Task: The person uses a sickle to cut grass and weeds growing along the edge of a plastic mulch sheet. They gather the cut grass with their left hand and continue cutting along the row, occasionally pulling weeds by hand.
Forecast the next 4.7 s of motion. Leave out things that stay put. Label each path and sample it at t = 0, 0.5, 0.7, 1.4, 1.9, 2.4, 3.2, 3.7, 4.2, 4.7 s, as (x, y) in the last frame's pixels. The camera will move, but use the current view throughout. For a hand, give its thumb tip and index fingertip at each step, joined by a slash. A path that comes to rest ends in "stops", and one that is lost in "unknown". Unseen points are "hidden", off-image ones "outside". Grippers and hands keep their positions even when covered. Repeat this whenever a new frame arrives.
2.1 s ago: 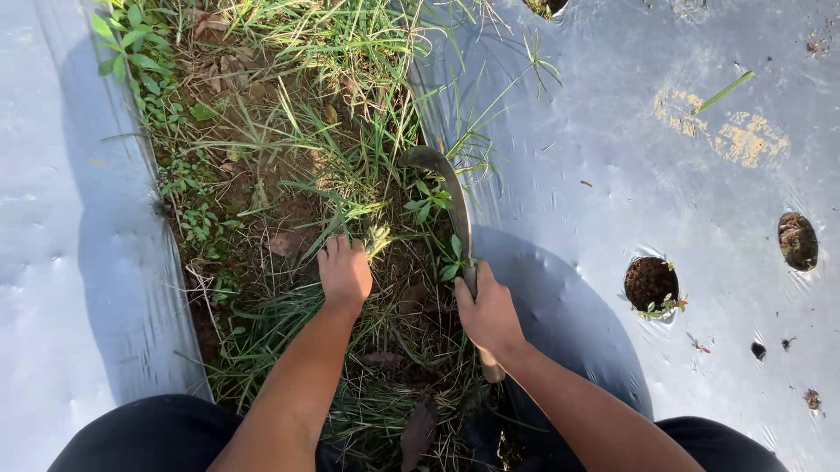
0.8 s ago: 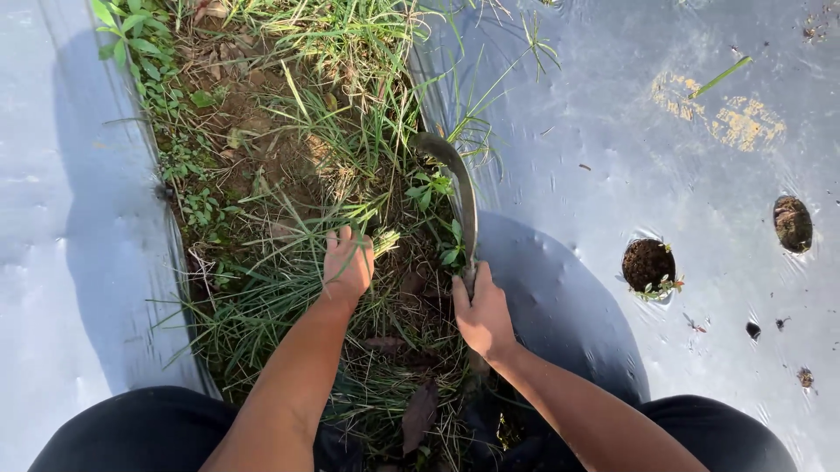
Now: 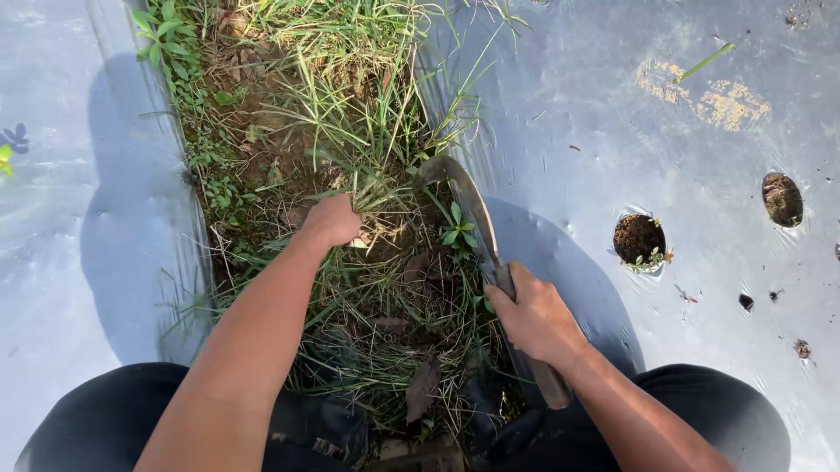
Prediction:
curved sickle with wooden handle: (490, 249) (500, 246) (492, 250) (480, 266) (459, 272) (457, 274) (452, 294) (449, 283) (588, 207) (504, 246)
bunch of cut grass: (315, 236) (355, 297) (331, 323) (345, 319) (342, 317) (331, 317) (331, 345) (325, 329) (392, 271) (407, 281)
left hand: (351, 221)/(350, 229) (393, 308)/(382, 303) (393, 335)/(381, 335) (396, 317)/(400, 307) (386, 314)/(388, 288) (374, 302)/(372, 287) (386, 349)/(383, 352) (389, 340)/(379, 324) (443, 286)/(422, 259) (457, 299)/(431, 263)
right hand: (493, 287)/(505, 297) (500, 285)/(513, 295) (497, 288)/(509, 294) (508, 308)/(518, 286) (481, 302)/(486, 288) (470, 298)/(478, 292) (467, 321)/(476, 305) (479, 308)/(483, 285) (521, 292)/(534, 269) (485, 314)/(498, 319)

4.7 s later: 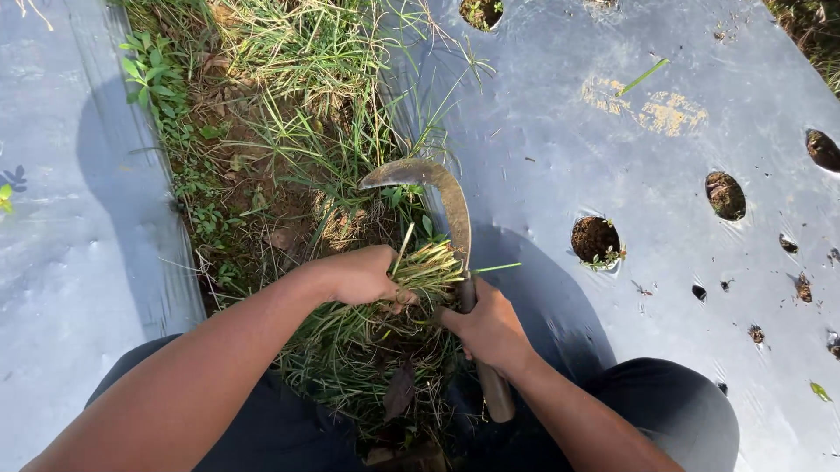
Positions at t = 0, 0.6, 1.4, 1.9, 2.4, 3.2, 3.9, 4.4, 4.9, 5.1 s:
curved sickle with wooden handle: (461, 249) (464, 248) (577, 220) (491, 249) (471, 211) (463, 207) (463, 211) (455, 214) (431, 213) (414, 224)
bunch of cut grass: (374, 286) (329, 279) (248, 231) (308, 254) (333, 214) (330, 192) (338, 181) (327, 178) (315, 179) (310, 184)
left hand: (418, 298)/(397, 269) (347, 281)/(346, 267) (296, 231)/(283, 238) (349, 259)/(340, 271) (368, 226)/(380, 224) (366, 227)/(398, 221) (377, 210)/(378, 201) (358, 203)/(379, 182) (358, 200)/(365, 186) (355, 198)/(359, 188)
right hand: (447, 312)/(459, 316) (465, 298)/(472, 302) (555, 283)/(557, 285) (495, 302)/(514, 282) (466, 246)/(487, 254) (456, 239)/(469, 250) (456, 243)/(469, 253) (449, 244)/(460, 250) (419, 244)/(426, 257) (407, 249)/(411, 265)

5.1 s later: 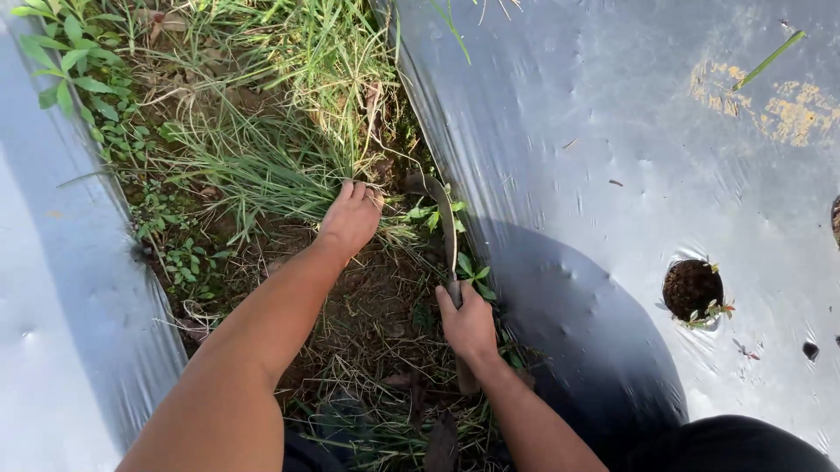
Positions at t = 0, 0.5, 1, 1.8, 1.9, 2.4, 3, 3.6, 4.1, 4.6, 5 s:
curved sickle with wooden handle: (450, 256) (482, 253) (514, 240) (497, 265) (452, 266) (427, 279) (448, 278) (486, 283) (432, 279) (594, 294) (489, 274)
bunch of cut grass: (312, 197) (306, 211) (300, 213) (277, 230) (277, 231) (281, 230) (276, 240) (272, 252) (306, 324) (363, 335) (362, 349)
left hand: (370, 212)/(373, 198) (362, 220)/(365, 210) (347, 233)/(362, 216) (317, 245)/(345, 219) (324, 247)/(347, 224) (332, 251)/(347, 238) (335, 247)/(348, 235) (322, 264)/(334, 254) (371, 347)/(360, 343) (446, 348)/(426, 363) (441, 358)/(422, 376)
right hand: (444, 288)/(448, 306) (446, 298)/(453, 299) (449, 299)/(452, 307) (434, 317)/(442, 302) (427, 320)/(430, 318) (433, 321)/(436, 322) (429, 332)/(434, 342) (429, 332)/(428, 341) (430, 325)/(427, 330) (589, 350)/(595, 362) (524, 321)/(530, 310)

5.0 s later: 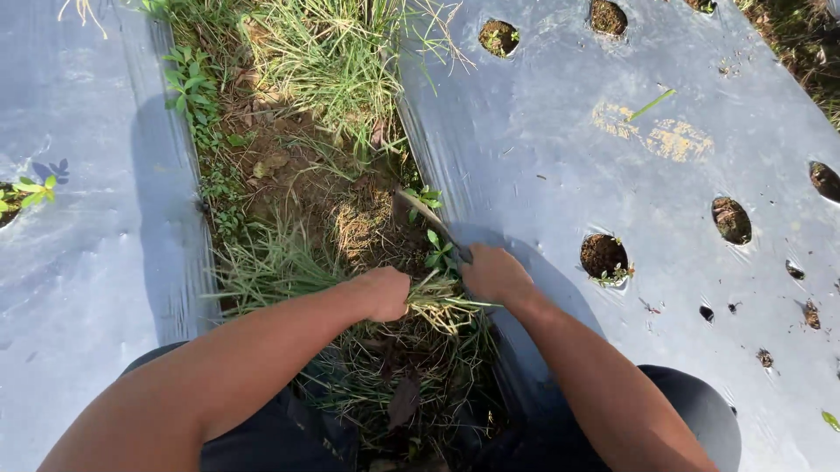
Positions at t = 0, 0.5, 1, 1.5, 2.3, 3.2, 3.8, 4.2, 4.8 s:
curved sickle with wooden handle: (444, 233) (553, 220) (698, 200) (463, 235) (469, 232) (521, 219) (495, 227) (525, 210) (538, 205)
bunch of cut grass: (344, 286) (373, 273) (441, 239) (459, 279) (467, 286) (467, 273) (478, 279) (487, 257) (479, 271)
left hand: (406, 305)/(388, 314) (430, 296)/(410, 289) (485, 235)/(466, 236) (468, 280)/(472, 281) (530, 281)/(504, 249) (501, 203)/(449, 208) (503, 284)/(494, 255) (510, 266)/(474, 258) (494, 254)/(488, 224)
right hand: (467, 267)/(476, 268) (537, 275)/(557, 284) (596, 238)/(608, 260) (495, 295)/(484, 241) (513, 273)/(500, 243) (554, 270)/(544, 264) (539, 268)/(531, 239) (557, 255)/(553, 233) (515, 265)/(532, 252)

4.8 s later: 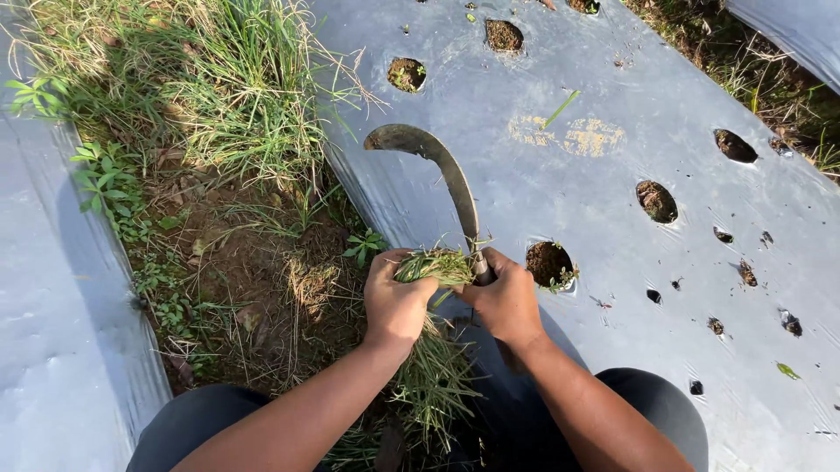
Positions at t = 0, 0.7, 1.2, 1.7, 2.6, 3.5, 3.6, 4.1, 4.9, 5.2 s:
curved sickle with wooden handle: (470, 229) (457, 254) (441, 266) (486, 233) (438, 261) (443, 269) stops
bunch of cut grass: (427, 308) (423, 323) (417, 321) (407, 313) (410, 360) (358, 329) (357, 327) (360, 385) (393, 388) (345, 322)
left hand: (435, 291)/(424, 262) (434, 286)/(404, 255) (421, 270)/(392, 250) (430, 283)/(414, 250) (463, 364)/(459, 308) (394, 307)/(394, 298) (394, 308)/(390, 297) (398, 374)/(392, 381) (397, 333)/(394, 339) (349, 276)/(323, 277)
right hand: (461, 293)/(476, 275) (439, 317)/(437, 311) (427, 312)/(440, 320) (464, 275)/(474, 283) (444, 301)/(454, 309) (457, 295)/(471, 309) (457, 296)/(471, 308) stops

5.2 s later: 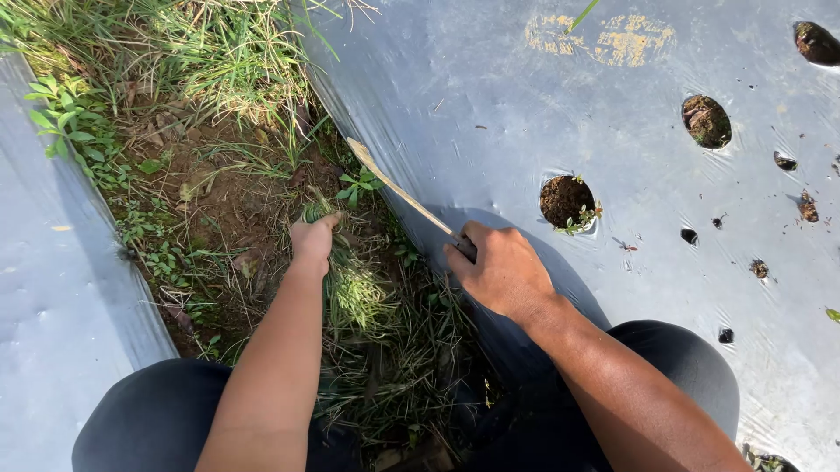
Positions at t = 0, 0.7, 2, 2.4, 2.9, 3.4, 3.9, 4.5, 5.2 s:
curved sickle with wooden handle: (430, 218) (422, 214) (429, 221) (434, 214) (429, 220) (424, 215) (432, 212) (455, 223) (454, 227)
bunch of cut grass: (339, 269) (324, 221) (352, 240) (361, 237) (359, 231) (318, 268) (328, 346) (414, 307) (371, 312)
left hand: (338, 221)/(313, 222) (368, 206)/(368, 194) (376, 209)/(353, 196) (370, 196)/(347, 194) (367, 191)/(355, 191) (336, 254)/(333, 253) (369, 340)/(367, 329) (454, 284)/(424, 269) (399, 287)/(348, 241)
right hand: (449, 251)/(467, 259) (448, 246)/(463, 254) (456, 253)/(468, 251) (454, 248)/(468, 244) (451, 252)/(466, 254) (448, 249)/(464, 250) (461, 252)/(471, 241) (480, 264)/(491, 250) (430, 302)/(453, 297)

